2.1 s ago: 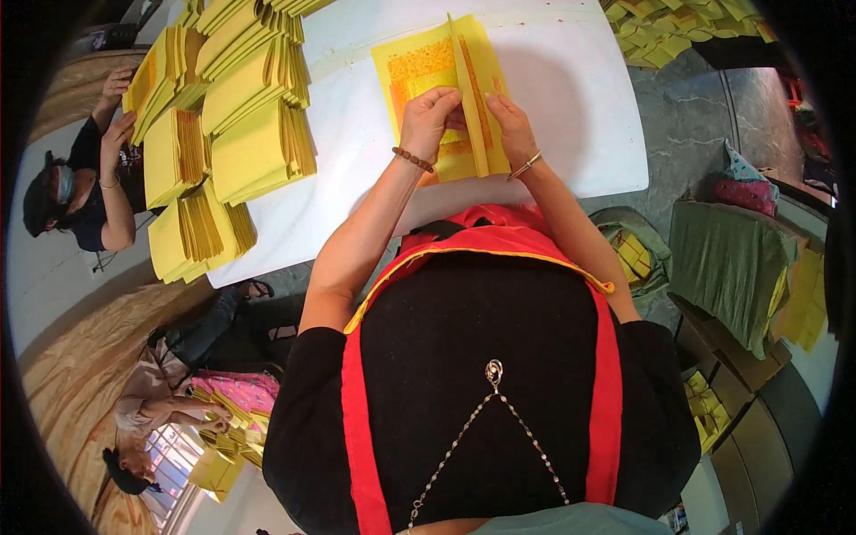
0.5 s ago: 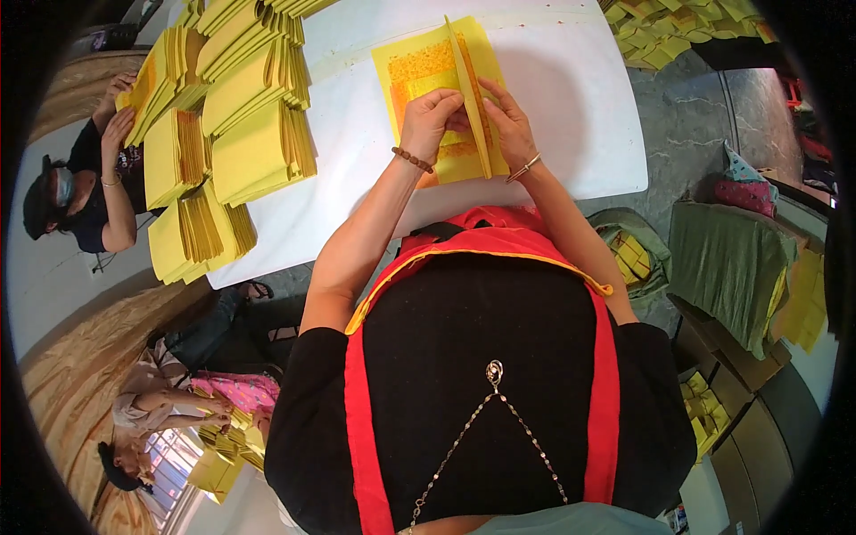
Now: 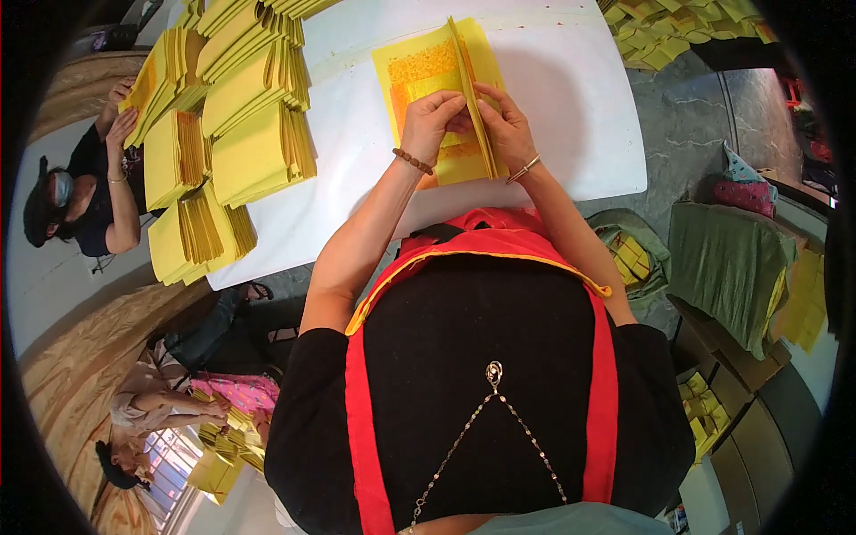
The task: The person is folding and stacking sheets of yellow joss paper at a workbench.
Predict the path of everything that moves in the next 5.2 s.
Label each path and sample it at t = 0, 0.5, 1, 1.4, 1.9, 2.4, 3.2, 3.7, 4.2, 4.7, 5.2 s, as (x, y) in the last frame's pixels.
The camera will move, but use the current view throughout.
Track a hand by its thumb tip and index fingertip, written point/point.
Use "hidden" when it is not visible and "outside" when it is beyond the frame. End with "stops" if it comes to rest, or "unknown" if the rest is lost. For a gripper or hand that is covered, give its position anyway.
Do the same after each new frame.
batch of yellow joss paper sheets: (452, 90) (451, 90) (449, 91) (450, 92) (447, 92) (439, 101) (439, 106) (443, 87) (457, 133) (455, 126) (449, 114)
left hand: (457, 97)/(469, 100) (453, 97)/(463, 98) (452, 97)/(461, 99) (453, 97)/(463, 98) (447, 96)/(455, 98) (445, 94)/(459, 86) (391, 98)/(369, 65) (389, 87)/(386, 54) (434, 173)/(438, 152) (432, 159)/(431, 149) (418, 136)/(413, 130)
right hand: (481, 104)/(474, 88) (484, 100)/(478, 95) (485, 100)/(479, 105) (485, 99)/(478, 104) (490, 99)/(478, 99) (481, 103)/(483, 81) (482, 91)/(474, 73) (487, 65)/(470, 47) (509, 157)/(498, 141) (505, 147)/(497, 136) (500, 132)/(496, 138)

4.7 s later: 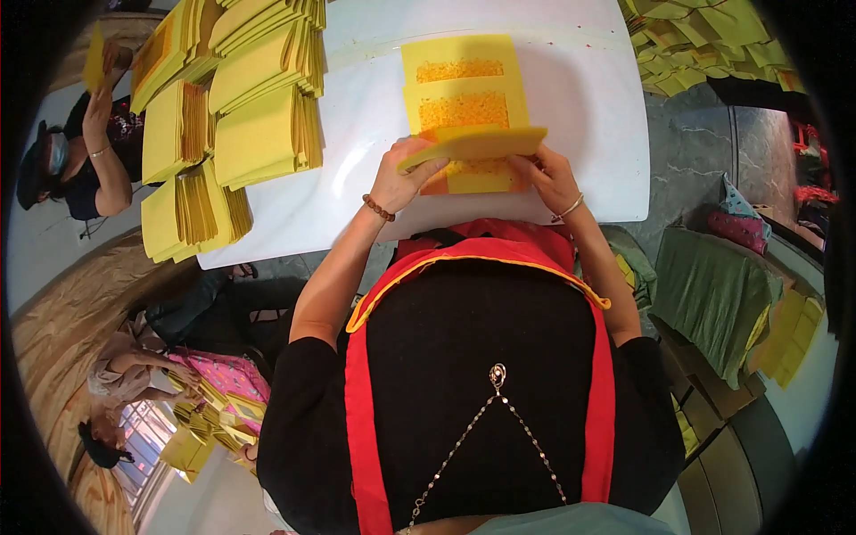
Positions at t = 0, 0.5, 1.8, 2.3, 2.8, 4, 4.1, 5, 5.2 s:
batch of yellow joss paper sheets: (471, 134) (466, 119) (469, 122) (468, 117) (466, 117) (474, 114) (469, 112) (468, 116) (462, 109)
left hand: (443, 165)/(443, 154) (432, 139)/(427, 132) (506, 169)/(512, 125) (507, 173)/(507, 120) (503, 157)/(496, 109) (504, 163)/(508, 127) (497, 159)/(500, 133) (489, 148)/(497, 128) (469, 137)/(471, 106)
right hand: (517, 162)/(510, 149) (513, 146)/(509, 151) (516, 127)/(524, 134) (514, 144)/(524, 130) (506, 144)/(517, 140) (528, 141)/(532, 137) (528, 139)/(531, 137) (516, 120)/(497, 116) (501, 117)/(496, 113)

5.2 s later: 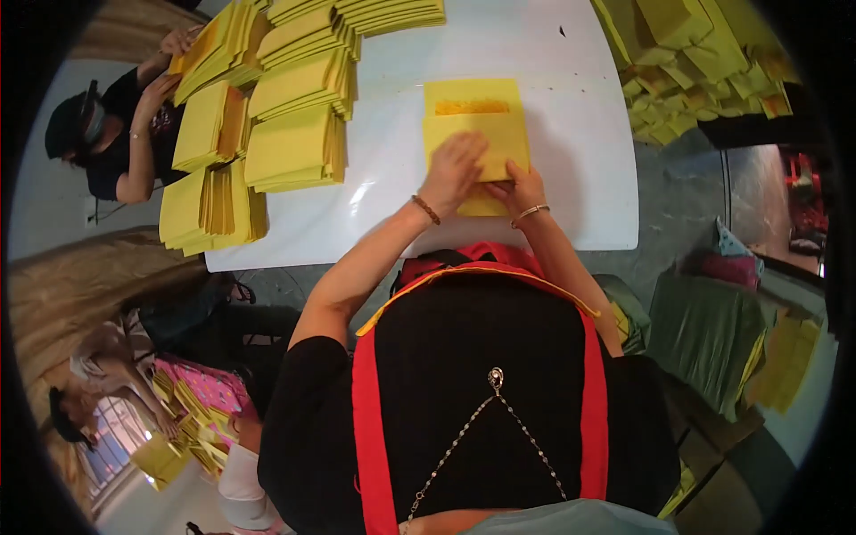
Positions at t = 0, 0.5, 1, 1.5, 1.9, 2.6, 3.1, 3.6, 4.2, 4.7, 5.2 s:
batch of yellow joss paper sheets: (476, 147) (484, 136) (473, 123) (453, 96) (416, 58) (412, 63) (409, 55) stops
stack of gold-foil joss paper: (472, 103) (472, 103) (472, 103) (472, 103) (472, 103) (472, 103) (472, 103) (481, 153) stops
left hand: (480, 174)/(484, 145) (425, 140)/(419, 132) (437, 139)/(436, 135) (420, 112)/(417, 113) (390, 72)/(385, 75) (413, 96)/(402, 74) (414, 89)/(401, 66) (442, 182)/(422, 151) (438, 180)/(430, 159) (444, 184)/(436, 165) (461, 176)/(442, 152)
right hand: (508, 158)/(504, 155) (522, 155)/(514, 145) (504, 151)/(499, 143) (498, 118)/(497, 118) (458, 72)/(466, 53) (448, 75)/(452, 65) (507, 108)/(508, 98) (544, 186)/(542, 173) (535, 185)/(535, 172) (533, 174)/(535, 165) (513, 174)/(535, 155)

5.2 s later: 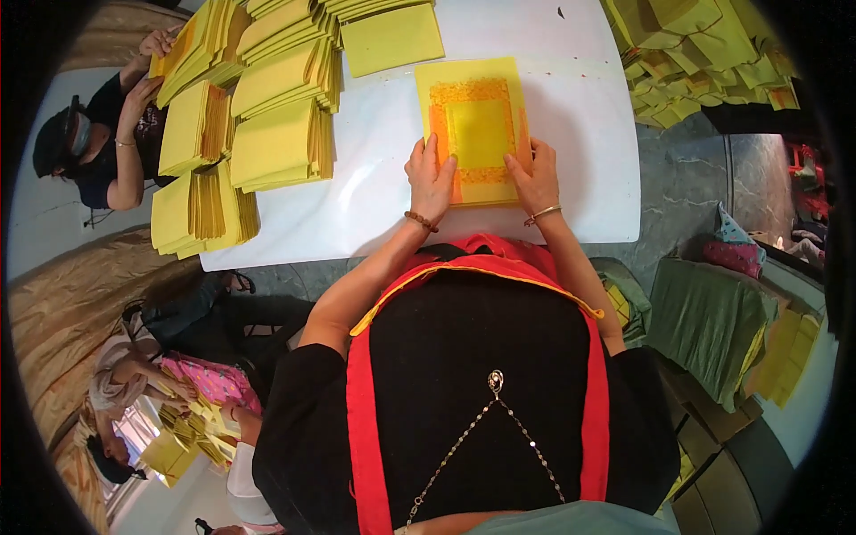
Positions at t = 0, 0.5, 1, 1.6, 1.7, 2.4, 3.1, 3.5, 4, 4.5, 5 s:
stack of gold-foil joss paper: (475, 131) (487, 134) (494, 157) (505, 167) (508, 161) (506, 139) (496, 137) (514, 113) (504, 103) (474, 128) (484, 124)
left hand: (451, 162)/(431, 136) (460, 101)/(446, 49) (449, 134)/(455, 125) (453, 137)/(450, 85) (451, 129)/(449, 87) (449, 140)/(455, 116) (451, 115)/(453, 92) (417, 83)/(442, 64) (477, 108)/(471, 93) (448, 131)/(446, 115) (454, 124)/(452, 113)
right hand: (507, 157)/(530, 137) (512, 161)/(526, 132) (558, 193)/(562, 141) (549, 189)/(593, 144) (553, 182)/(593, 141) (541, 177)/(549, 156) (532, 169)/(535, 149) (532, 152)/(526, 141) (529, 152)/(524, 140) (500, 141)/(500, 136) (521, 148)/(517, 140)

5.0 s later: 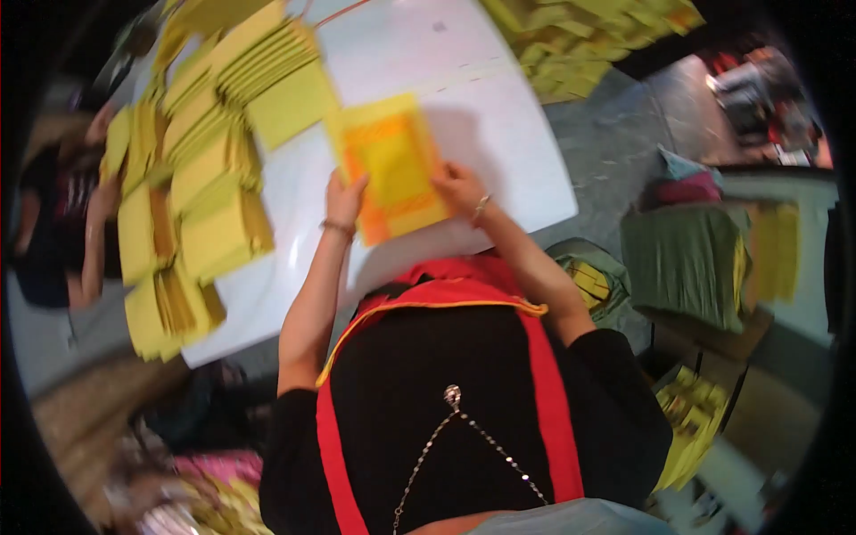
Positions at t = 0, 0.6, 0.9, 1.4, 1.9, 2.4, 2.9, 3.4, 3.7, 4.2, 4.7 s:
stack of gold-foil joss paper: (391, 167) (383, 188) (384, 185) (417, 230) stops
left hand: (364, 177)/(360, 167) (374, 192)/(340, 175) (371, 194)/(335, 172) (418, 236)/(421, 211) (422, 246)/(423, 218) (422, 246)/(422, 220) (417, 233)/(413, 223) (410, 216)/(405, 219) (406, 211)/(401, 214) stops
right hand: (430, 176)/(426, 170) (438, 193)/(438, 178) (436, 189)/(438, 174) (438, 188)/(440, 175) (442, 180)/(443, 172) (458, 190)/(452, 182) (465, 184)/(447, 182) (460, 192)/(448, 183) (457, 210)/(458, 186) (460, 212)/(455, 188) (446, 205)/(448, 178)

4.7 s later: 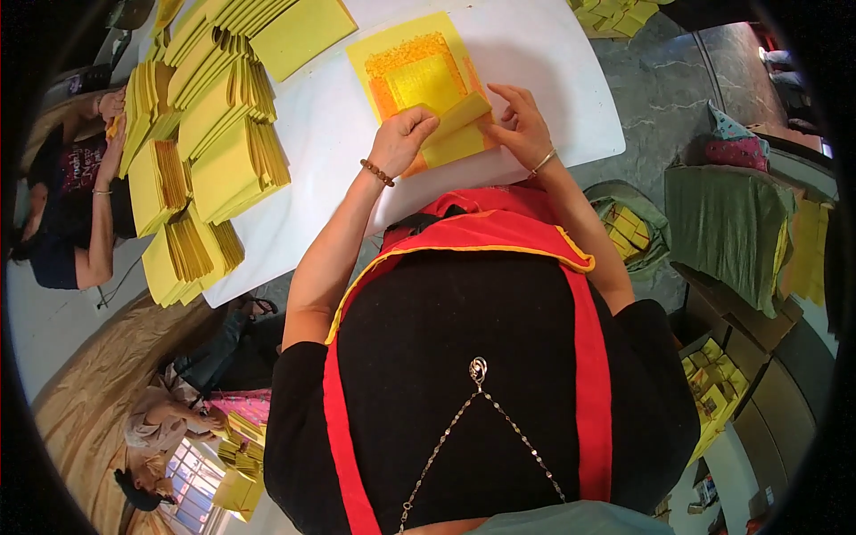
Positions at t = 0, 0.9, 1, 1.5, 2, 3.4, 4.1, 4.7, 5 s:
left hand: (434, 123)/(432, 128) (439, 122)/(434, 131) (436, 122)/(433, 131) (417, 107)/(423, 115) (420, 109)/(425, 120) (423, 115)/(428, 127) (439, 127)/(437, 132) (365, 112)/(370, 81) (397, 119)/(400, 101)
right hand: (486, 122)/(488, 92) (482, 119)/(497, 87) (481, 119)/(496, 87) (481, 122)/(495, 92) (482, 121)/(493, 95) (481, 122)/(493, 93) (481, 122)/(491, 93) (475, 105)/(469, 90) (474, 96)/(469, 80)

